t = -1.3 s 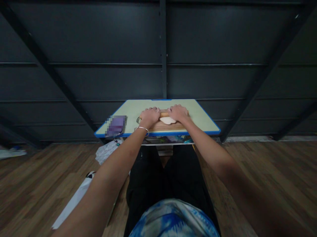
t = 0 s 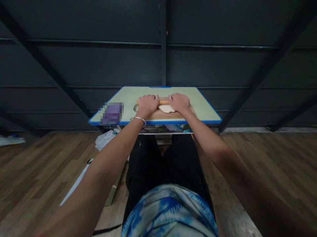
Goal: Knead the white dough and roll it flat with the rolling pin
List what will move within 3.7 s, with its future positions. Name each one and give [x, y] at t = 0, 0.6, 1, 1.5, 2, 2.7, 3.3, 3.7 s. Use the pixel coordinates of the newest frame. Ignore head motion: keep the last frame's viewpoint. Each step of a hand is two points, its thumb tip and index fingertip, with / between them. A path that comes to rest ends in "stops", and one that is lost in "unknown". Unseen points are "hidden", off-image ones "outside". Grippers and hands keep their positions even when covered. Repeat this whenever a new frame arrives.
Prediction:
left hand: [158, 96]/[154, 102] [157, 95]/[155, 92] [158, 95]/[154, 91] [157, 96]/[153, 93] [157, 96]/[156, 97] [157, 96]/[153, 98] stops

